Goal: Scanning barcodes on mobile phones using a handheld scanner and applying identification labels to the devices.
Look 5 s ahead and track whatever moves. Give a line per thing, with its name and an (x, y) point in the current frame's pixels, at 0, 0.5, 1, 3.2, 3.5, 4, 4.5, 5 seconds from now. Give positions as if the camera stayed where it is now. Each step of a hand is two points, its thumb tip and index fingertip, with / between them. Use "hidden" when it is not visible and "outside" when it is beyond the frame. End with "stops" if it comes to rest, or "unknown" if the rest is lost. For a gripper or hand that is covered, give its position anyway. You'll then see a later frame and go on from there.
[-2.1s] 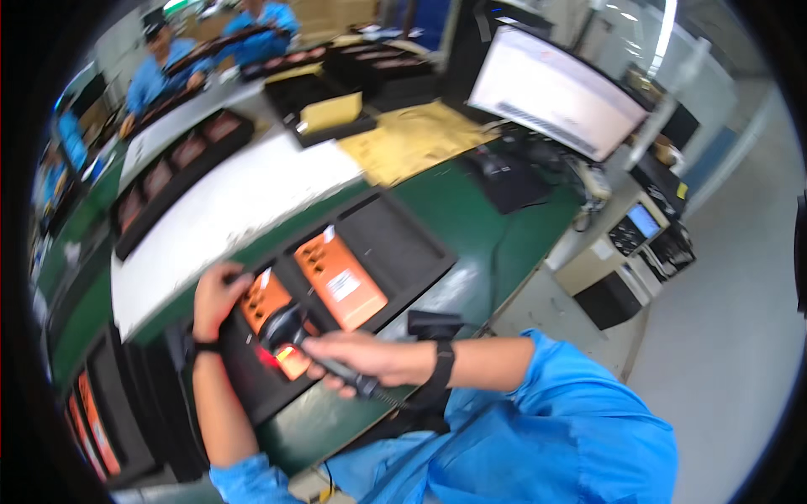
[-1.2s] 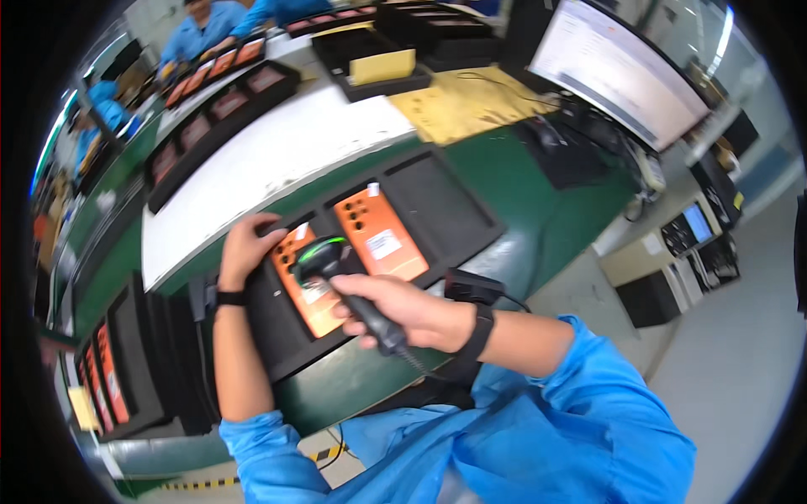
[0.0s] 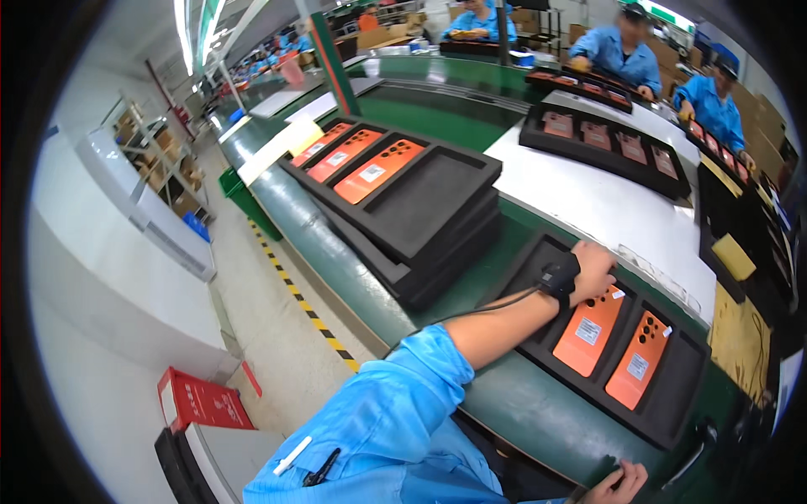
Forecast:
left hand: (609, 279)/(606, 269) (609, 283)/(607, 270) (606, 282)/(606, 272) (600, 292)/(602, 274) (609, 287)/(611, 269) (619, 309)/(624, 285) (599, 282)/(597, 274) (582, 263)/(596, 249)

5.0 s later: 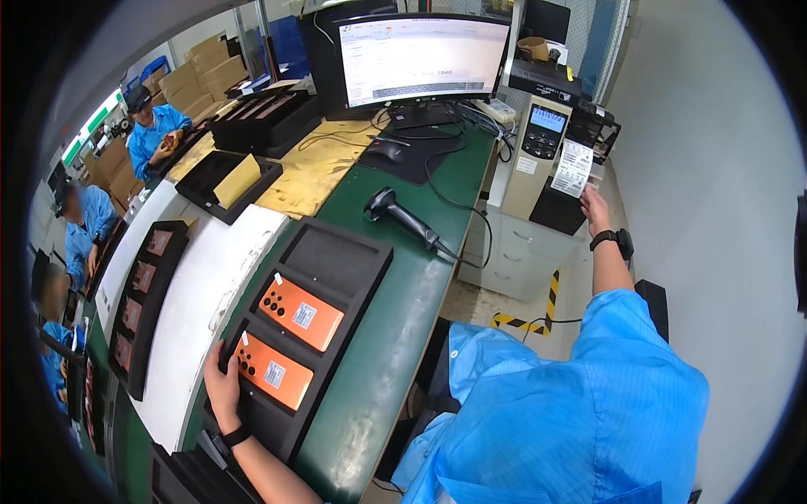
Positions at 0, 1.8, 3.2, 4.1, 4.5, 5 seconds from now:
orange smartphone: (274, 370) (274, 370) (274, 370) (266, 365) (236, 358) (284, 379)
orange smartphone: (301, 312) (301, 312) (267, 299) (281, 323) (281, 323) (299, 320)
white printed barcode label: (576, 155) (347, 323) (298, 299) hidden hidden hidden
white printed barcode label: (569, 181) (362, 336) (334, 327) (286, 282) (274, 339) hidden
left hand: (232, 359)/(220, 342) (337, 337)/(335, 337) (314, 319)/(311, 317) (309, 360)/(300, 358) (262, 363)/(259, 366) (369, 402)/(371, 377)
right hand: (586, 187)/(582, 186) (342, 321)/(341, 316) (293, 292)/(292, 284) (297, 267)/(291, 267) (282, 333)/(265, 322) (316, 238)/(312, 212)

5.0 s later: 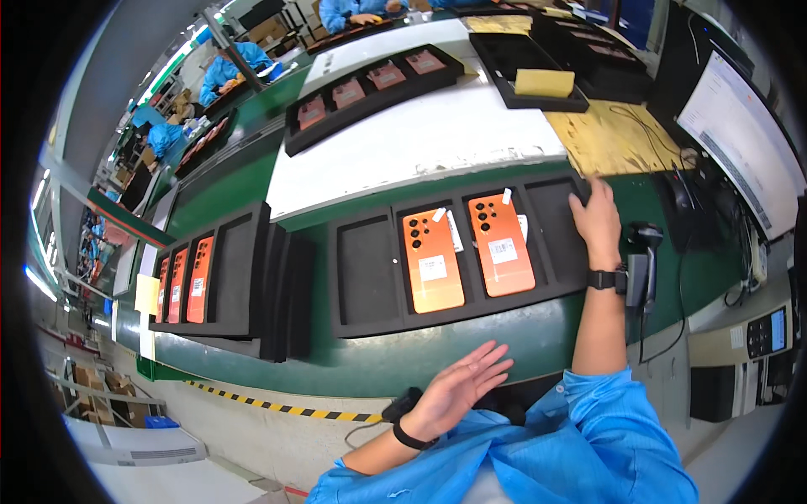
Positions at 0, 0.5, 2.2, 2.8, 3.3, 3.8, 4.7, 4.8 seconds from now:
black foam tray: (464, 253) (468, 229) (375, 61) stops
orange smartphone: (432, 261) (431, 226) (356, 64) stops
orange smartphone: (501, 244) (507, 224) (391, 49) stops
stack of black foam trays with orange phones: (221, 283) (221, 283) (221, 283) (221, 283) (252, 272) (226, 269) (336, 263) (358, 262)
left hand: (475, 363)/(495, 342) (463, 292)/(470, 296) (449, 104)/(451, 104) (372, 337)/(381, 319) (186, 344)/(191, 334) (185, 305)/(186, 300) unknown
right hand: (574, 197)/(590, 175) (596, 205)/(597, 189) (466, 235)/(460, 227) (389, 261)/(386, 244) (323, 245)/(325, 228) (307, 244)/(313, 244) (713, 306)/(718, 292) (732, 262)/(734, 250)

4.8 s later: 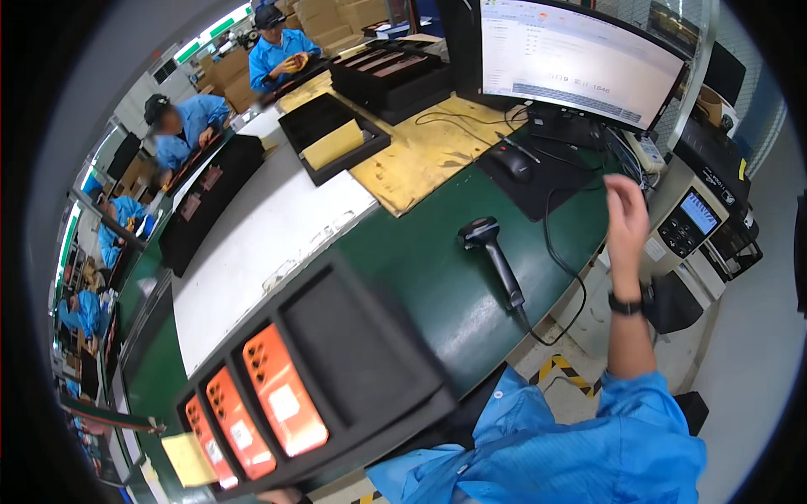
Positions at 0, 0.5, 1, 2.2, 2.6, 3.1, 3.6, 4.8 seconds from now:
stack of black foam trays with orange phones: (264, 386) (343, 340) (362, 318) stops
right hand: (605, 195)/(601, 182) (505, 175)/(502, 154) (505, 172)/(503, 153) stops

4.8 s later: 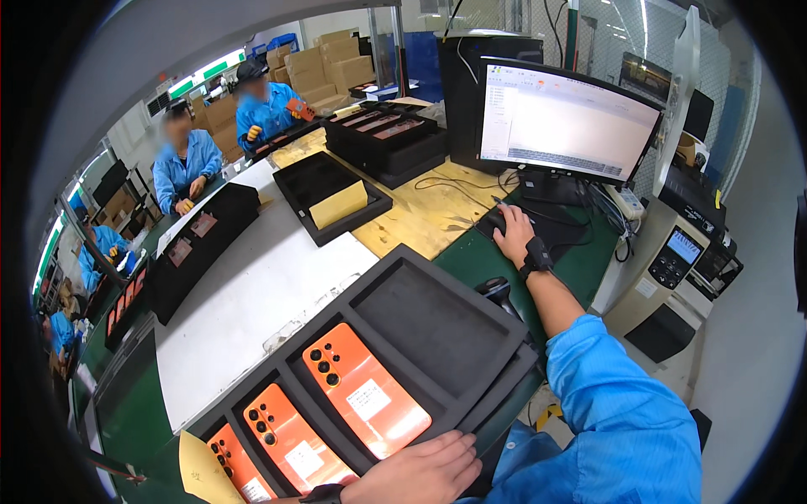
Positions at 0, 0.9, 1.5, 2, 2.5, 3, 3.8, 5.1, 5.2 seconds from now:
black handheld barcode scanner: (499, 296) (499, 296) (499, 296) (499, 296) (535, 278) (435, 431) (468, 277) stops
left hand: (458, 484)/(473, 459) (461, 484)/(479, 457) (459, 484)/(473, 459) (456, 480)/(475, 455) (456, 463)/(473, 431) (447, 461)/(450, 440) (437, 468)/(459, 438) (437, 472)/(458, 442) (449, 473)/(471, 441)
right hand: (498, 230)/(502, 208) (498, 230)/(498, 214) (496, 228)/(498, 211) (512, 228)/(514, 218) (548, 262)/(524, 269) (456, 395)/(425, 422) (492, 291)/(489, 289) (510, 235)/(505, 213) (514, 233)/(509, 210)

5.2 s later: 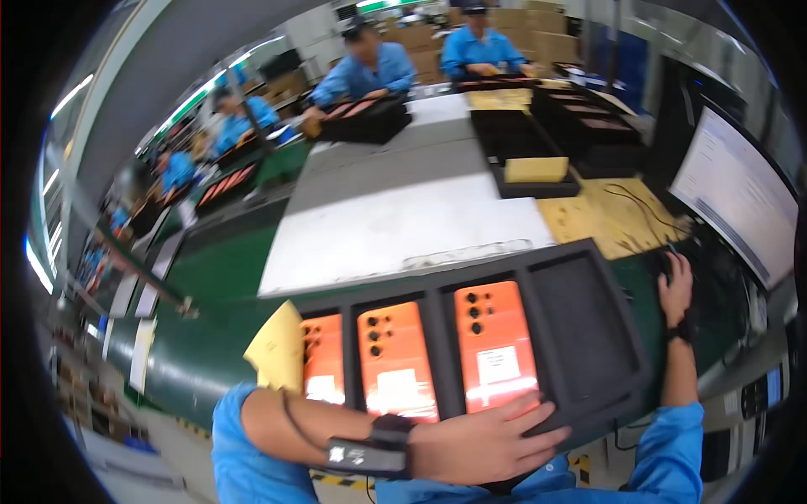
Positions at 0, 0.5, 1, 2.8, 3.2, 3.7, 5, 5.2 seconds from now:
left hand: (513, 465)/(551, 447) outside (504, 471)/(535, 452) (504, 472)/(534, 454) (504, 472)/(535, 452) (503, 470)/(534, 453) (517, 465)/(532, 452) (523, 471)/(532, 455)

